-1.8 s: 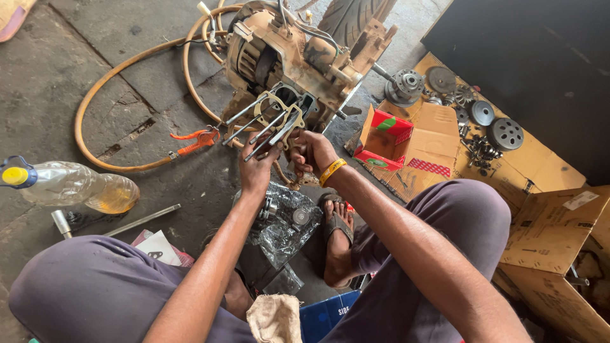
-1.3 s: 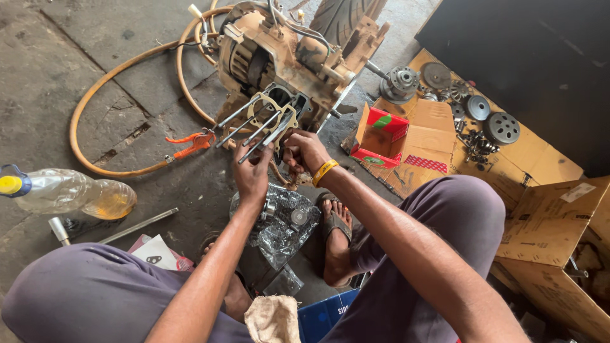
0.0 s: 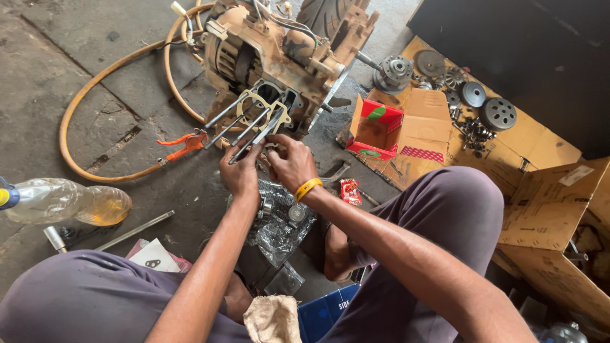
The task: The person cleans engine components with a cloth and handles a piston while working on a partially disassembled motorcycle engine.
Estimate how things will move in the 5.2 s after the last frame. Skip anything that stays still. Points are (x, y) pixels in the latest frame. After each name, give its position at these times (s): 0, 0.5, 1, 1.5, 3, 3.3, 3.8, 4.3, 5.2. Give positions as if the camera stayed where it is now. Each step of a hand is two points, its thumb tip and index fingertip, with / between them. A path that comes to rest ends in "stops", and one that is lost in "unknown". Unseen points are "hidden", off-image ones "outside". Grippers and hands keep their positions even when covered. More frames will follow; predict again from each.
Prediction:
dark metal timing chain: (267, 145) (269, 146) (262, 143) (263, 145) (254, 153) (254, 156) (253, 153) (256, 147) (250, 153)
left hand: (260, 144)/(253, 143) (259, 145)/(259, 137) (255, 147)/(261, 145) (257, 156)/(262, 146) (253, 134)/(258, 130) (258, 133)/(249, 113) (260, 133)/(246, 106) (257, 124)/(244, 99) (252, 128)/(251, 112)
right hand: (273, 152)/(268, 140) (281, 142)/(266, 136) (267, 170)/(262, 141) (260, 178)/(258, 151) (249, 196)/(246, 165) (251, 193)/(247, 165) (252, 190)/(248, 163) (253, 189)/(251, 156) (252, 185)/(245, 161)

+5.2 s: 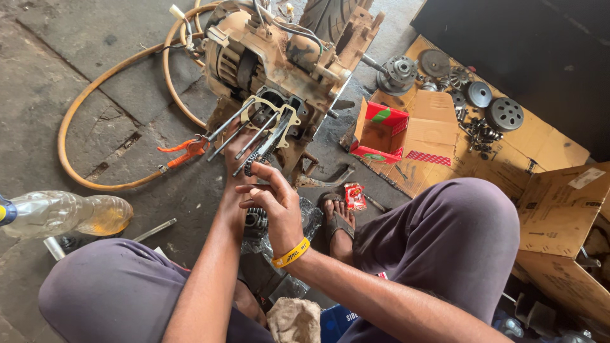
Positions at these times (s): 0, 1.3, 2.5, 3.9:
pale cylinder base gasket: (269, 117) (275, 108) stops
left hand: (255, 132)/(254, 116) (257, 132)/(264, 125) (275, 136)/(274, 129) (258, 147)/(270, 148)
right hand: (257, 191)/(250, 166) (262, 186)/(253, 165) (265, 183)/(256, 162) (251, 204)/(250, 182)

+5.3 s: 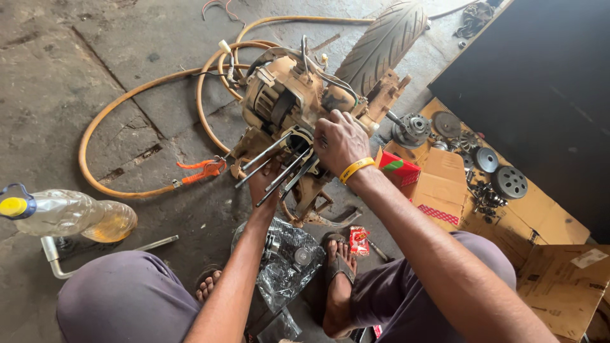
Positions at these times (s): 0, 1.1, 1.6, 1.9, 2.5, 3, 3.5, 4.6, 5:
pale cylinder base gasket: (303, 143) (301, 137) (308, 141) (310, 142) (310, 140) (315, 143) (317, 141) (306, 142) (306, 142)
left hand: (280, 155)/(281, 149) (291, 130)/(291, 124) (288, 136)/(286, 131) (287, 137)/(286, 133) (301, 117)/(310, 114) (316, 122)/(312, 123) (314, 113)/(314, 116) (303, 172)/(300, 163) (297, 174)/(292, 178)
right hand: (318, 140)/(319, 137) (305, 133)/(311, 121) (321, 116)/(319, 109) (335, 131)/(334, 127) (328, 138)/(332, 135) (322, 140)/(334, 123) (326, 138)/(334, 131) (337, 169)/(332, 168) (337, 175)/(329, 172)

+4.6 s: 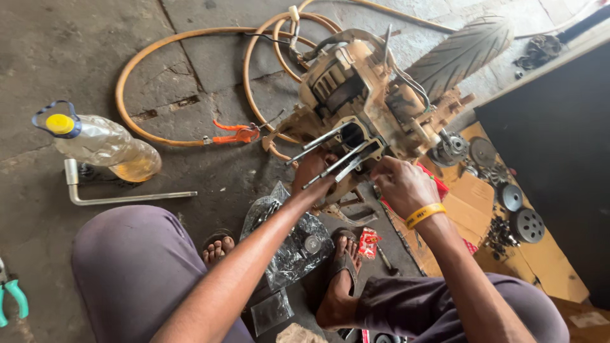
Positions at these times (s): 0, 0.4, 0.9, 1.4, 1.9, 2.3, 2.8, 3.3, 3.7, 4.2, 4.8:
dark metal timing chain: hidden hidden (324, 182) (342, 184) (345, 188) (347, 187) (343, 189) (345, 191) (346, 189) stops
left hand: (336, 169)/(334, 158) (331, 170)/(322, 172) (323, 194)/(318, 199) (344, 198)/(336, 199) (349, 202)/(342, 198) (351, 201)/(341, 198) (345, 204)/(334, 196) (350, 203)/(339, 196) (348, 204)/(337, 195) stops
right hand: (382, 177)/(375, 174) (378, 182)/(367, 176) (355, 194)/(348, 167) (361, 192)/(359, 175) (356, 190)/(361, 159) (353, 192)/(359, 164) (380, 166)/(372, 145) (378, 167)/(369, 143) (383, 145)/(383, 138) (377, 139)/(379, 140) (380, 139)/(382, 140)

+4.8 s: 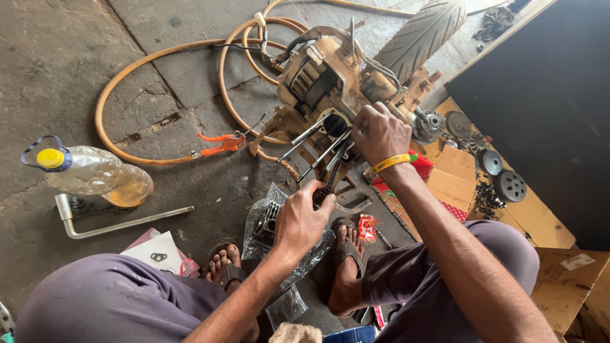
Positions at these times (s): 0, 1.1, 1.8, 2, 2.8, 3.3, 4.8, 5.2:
dark metal timing chain: (333, 174) (310, 174) hidden hidden hidden hidden hidden hidden
left hand: (333, 195)/(323, 186) (297, 191)/(299, 189) (308, 114)/(309, 104) (324, 115)/(323, 106) (313, 121)/(313, 115) (314, 123)/(311, 114) (324, 161)/(328, 145) (323, 162)/(330, 137)
right hand: (358, 125)/(360, 125) (356, 119)/(361, 106) (349, 117)/(356, 104) (343, 116)/(357, 102) (373, 86)/(372, 86) (364, 126)/(372, 104) (434, 86)/(429, 68) (400, 104)/(396, 104)

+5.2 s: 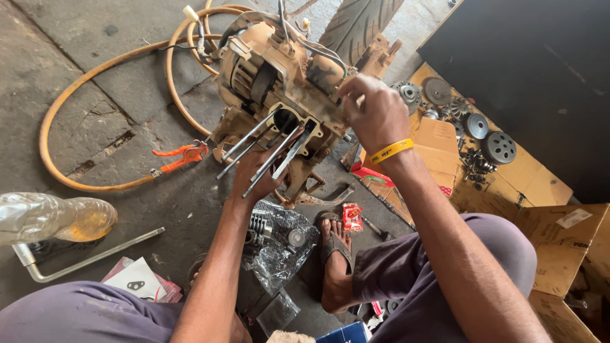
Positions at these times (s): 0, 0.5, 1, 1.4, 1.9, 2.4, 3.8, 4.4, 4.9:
left hand: (287, 166)/(288, 139) (284, 167)/(293, 137) (286, 167)/(281, 142) (300, 180)/(297, 159) (301, 177)/(294, 153) (302, 177)/(296, 150) (308, 170)/(303, 139) (286, 170)/(283, 156) (300, 167)/(292, 144)
right hand: (347, 96)/(343, 97) (314, 120)/(332, 115) (321, 122)/(332, 110) (315, 127)/(329, 103) (322, 120)/(330, 99) (309, 136)/(324, 105) (318, 136)/(321, 100) (337, 121)/(338, 91) (335, 126)/(335, 94)

